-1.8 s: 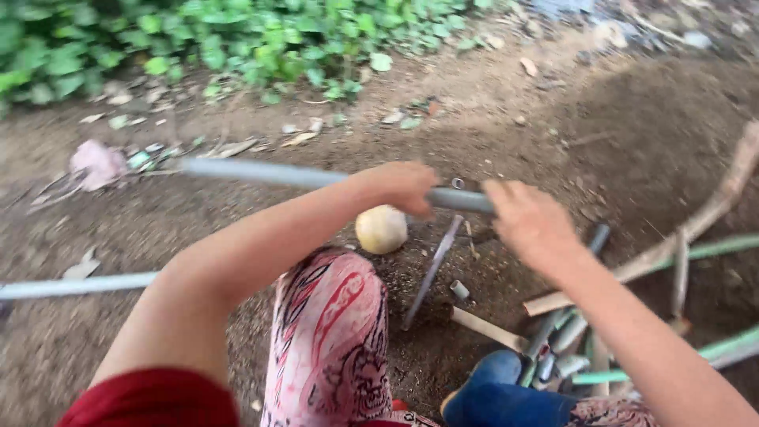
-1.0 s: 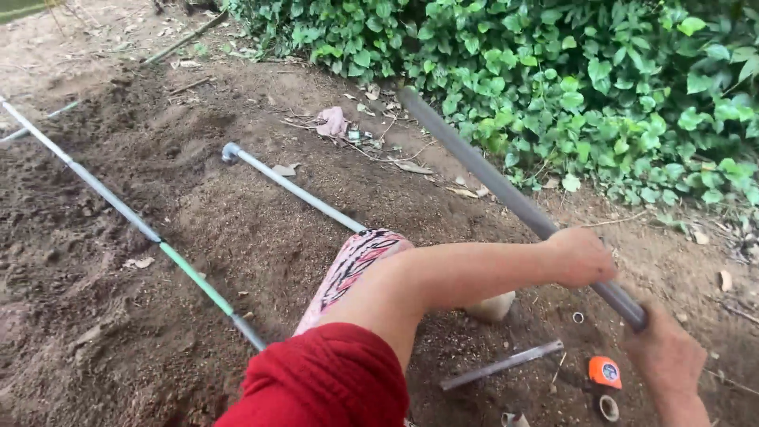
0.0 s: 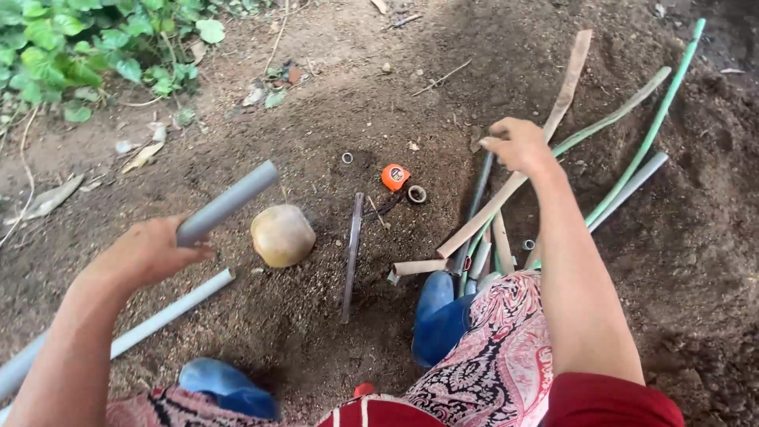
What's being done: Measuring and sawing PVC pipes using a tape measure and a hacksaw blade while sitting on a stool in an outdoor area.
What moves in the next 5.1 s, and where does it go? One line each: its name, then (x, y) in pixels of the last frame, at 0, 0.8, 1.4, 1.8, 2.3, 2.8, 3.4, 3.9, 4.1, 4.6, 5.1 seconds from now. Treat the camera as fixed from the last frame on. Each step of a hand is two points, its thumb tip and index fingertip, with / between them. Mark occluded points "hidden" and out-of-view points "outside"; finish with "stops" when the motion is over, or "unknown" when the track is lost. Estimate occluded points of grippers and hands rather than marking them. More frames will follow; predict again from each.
light gray PVC pipe: (130, 275) (190, 230) (224, 216) (228, 226) (226, 222) (225, 221) (232, 226) (221, 207) (212, 215) (216, 230) (269, 234)
long bent tan hose: (531, 160) (531, 160) (537, 149) (533, 128) (532, 100) stops
bright green hose: (646, 145) (646, 145) (646, 145) (646, 145) (646, 145) (646, 145) (699, 115) outside outside outside outside
left hand: (213, 254)/(207, 237) (226, 249)/(219, 228) (248, 238)/(246, 219) (252, 246)/(249, 230) (247, 241)/(246, 224) (250, 242)/(246, 227) (251, 249)/(245, 230) (246, 224)/(234, 198) (246, 220)/(239, 191) (295, 205)/(279, 186) (335, 217)/(326, 189)
right hand: (483, 142)/(491, 133) (448, 239)/(458, 245) (444, 236)/(451, 233) (475, 174)/(469, 172) (463, 255)/(463, 259) (466, 255)/(469, 255) (506, 267)/(516, 281) (562, 102)/(560, 106) outside/(495, 11) (383, 108)/(379, 120) (318, 161)/(330, 171)

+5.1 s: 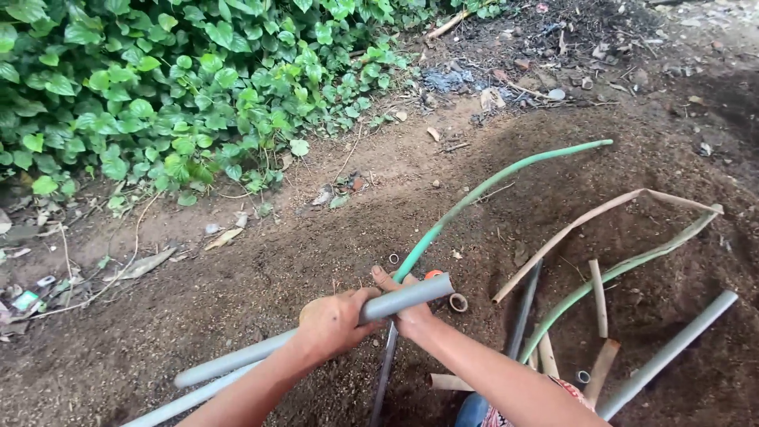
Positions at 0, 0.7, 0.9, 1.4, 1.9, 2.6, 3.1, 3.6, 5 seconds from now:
light gray PVC pipe: (320, 331) (236, 324) (243, 336) (258, 338) (287, 324) (273, 314) (259, 314) (281, 316) (273, 330)
bright green hose: (480, 190) (464, 205) (457, 223) (428, 242) (425, 258) (586, 255) (644, 362) stops
faded green hose: (605, 276) (605, 276) (605, 276) (605, 276) (605, 276) (605, 276) (605, 276) (605, 276) (579, 292)
left hand: (381, 323)/(376, 295) (303, 321)/(301, 297) (307, 334)/(308, 313) (319, 336)/(321, 313) (346, 327)/(341, 314) (298, 337)/(296, 313) (278, 337)/(279, 318) (298, 340)/(299, 322) (306, 340)/(298, 317)
right hand: (373, 270)/(382, 279) (426, 251)/(432, 239) (419, 257)/(426, 244) (421, 258)/(422, 242) (428, 219)/(427, 210) (549, 286)/(570, 290) outside (489, 415)/(484, 397) (490, 373)/(502, 377)

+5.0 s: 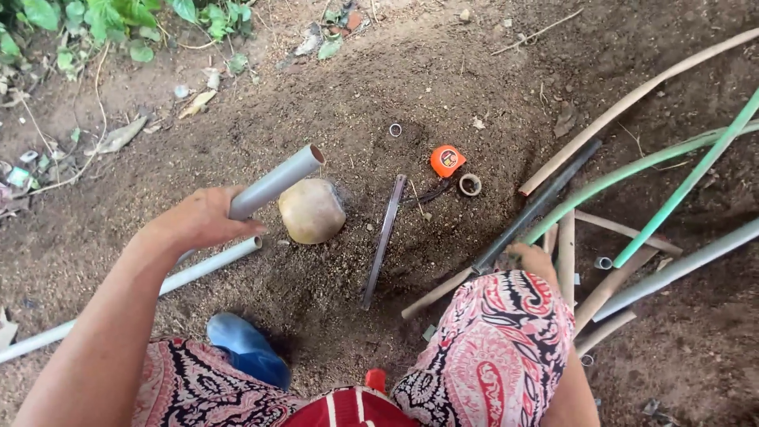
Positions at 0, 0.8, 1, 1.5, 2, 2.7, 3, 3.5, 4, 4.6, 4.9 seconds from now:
light gray PVC pipe: (219, 219) (171, 247) (171, 243) (176, 239) (172, 239) (197, 228) (212, 232) (242, 193) (245, 216) (266, 207) (270, 214)
orange tape measure: (446, 160) (446, 160) (446, 160) (446, 160) (446, 160) (447, 162) (450, 163) (348, 181) (304, 192) (357, 187) (363, 192)
faded green hose: (634, 166) (622, 120) (614, 139) (693, 171) (675, 217) stops
left hand: (261, 230)/(255, 202) (239, 245)/(242, 199) (230, 244)/(232, 205) (236, 245)/(234, 193) (237, 245)/(233, 206) (244, 240)/(251, 212) (262, 243)/(261, 205) (281, 221)/(266, 172) (304, 213)/(284, 192) (304, 205)/(309, 175) (315, 205)/(317, 190)
right hand: (495, 256)/(509, 258) (535, 156)/(552, 134) (549, 161)/(570, 155) (579, 225)/(589, 237) (493, 196)/(506, 180) (436, 180)/(460, 147) (452, 178)/(460, 153) (360, 220)/(323, 160) (260, 268)/(260, 170) (342, 260)/(322, 175) (342, 259)/(321, 179)

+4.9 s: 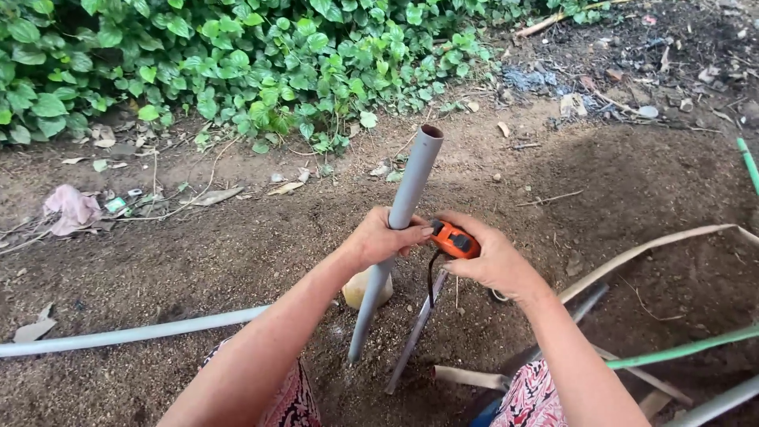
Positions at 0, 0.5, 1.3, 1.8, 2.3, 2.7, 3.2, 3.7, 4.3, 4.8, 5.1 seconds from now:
light gray PVC pipe: (394, 237) (390, 263) (336, 217) (367, 234) (368, 232) (381, 239) (390, 247) (400, 237) (401, 250) (407, 252) (398, 254)
orange tape measure: (454, 241) (442, 254) (442, 276) (440, 275) (433, 287) (422, 286) (425, 279) (427, 282) stops
left hand: (429, 235)/(429, 229) (431, 255)/(426, 253) (359, 172)/(353, 174) (395, 207)/(395, 178) (399, 205)/(399, 175) (412, 216)/(406, 183) (419, 212)/(417, 193) (432, 216)/(434, 213) (416, 220)/(432, 216) (435, 231)/(434, 230) (420, 224)/(428, 219)
right hand: (442, 274)/(437, 220) (426, 271)/(420, 238) (426, 281)/(427, 269) (419, 273)/(418, 264) (413, 278)/(414, 272) (402, 279)/(400, 277) (414, 285)/(417, 278) (411, 284)/(416, 276) (419, 290)/(425, 281) (420, 291)/(424, 286) (422, 289)/(428, 287)

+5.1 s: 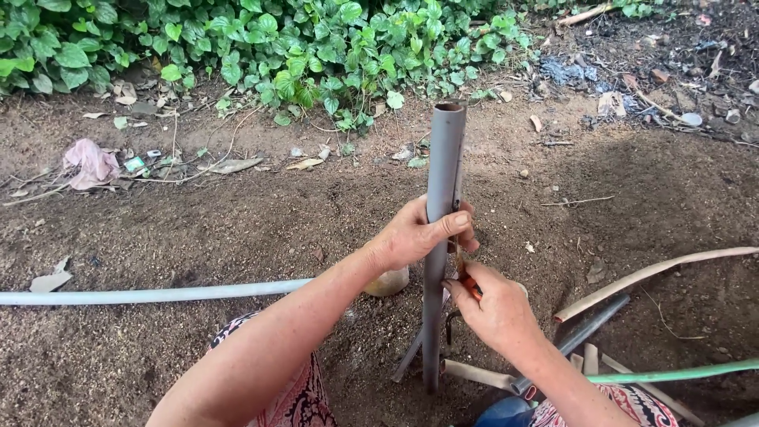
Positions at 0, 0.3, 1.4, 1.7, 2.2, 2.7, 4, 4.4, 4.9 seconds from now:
light gray PVC pipe: (436, 249) (436, 247) (439, 248) (440, 253) (438, 261) (438, 267) (441, 245) (404, 198) (297, 172)
orange tape measure: (471, 286) (470, 283) (469, 292) (472, 292) (472, 293) (470, 303) (473, 287) (486, 281) (503, 301)
left hand: (466, 220)/(471, 215) (462, 213)/(468, 218) (476, 222)/(461, 219) (471, 223)/(475, 225) (461, 239)/(487, 214) (460, 226)/(489, 202) (465, 210)/(466, 219) (422, 153)/(416, 179) (229, 96)/(248, 113)
right hand: (451, 286)/(457, 284) (451, 286)/(459, 284) (453, 296)/(460, 291) (454, 294)/(462, 292) (450, 295)/(458, 299) (450, 293)/(454, 294) (452, 292)/(462, 283) (466, 292)/(469, 268) (482, 325)/(478, 291)

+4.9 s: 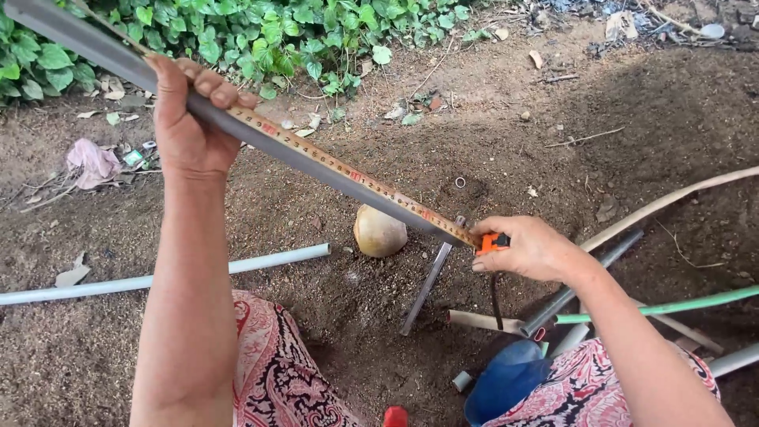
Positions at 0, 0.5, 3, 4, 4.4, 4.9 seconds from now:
light gray PVC pipe: (255, 133) (226, 142) (267, 194) (454, 280) (447, 267) (447, 267)
orange tape measure: (493, 244) (493, 255) (547, 252) (709, 280) (699, 274) (684, 254)
left hand: (159, 56)/(190, 75) (83, 75)/(127, 87) (209, 128)/(224, 130) (503, 253)/(490, 244) (523, 248)/(524, 248) (528, 338)/(519, 321)
right hand: (473, 270)/(469, 237) (476, 276)/(469, 244) (523, 228)/(513, 233) (716, 231)/(705, 239) (688, 234)/(679, 234) (682, 230)/(659, 228)

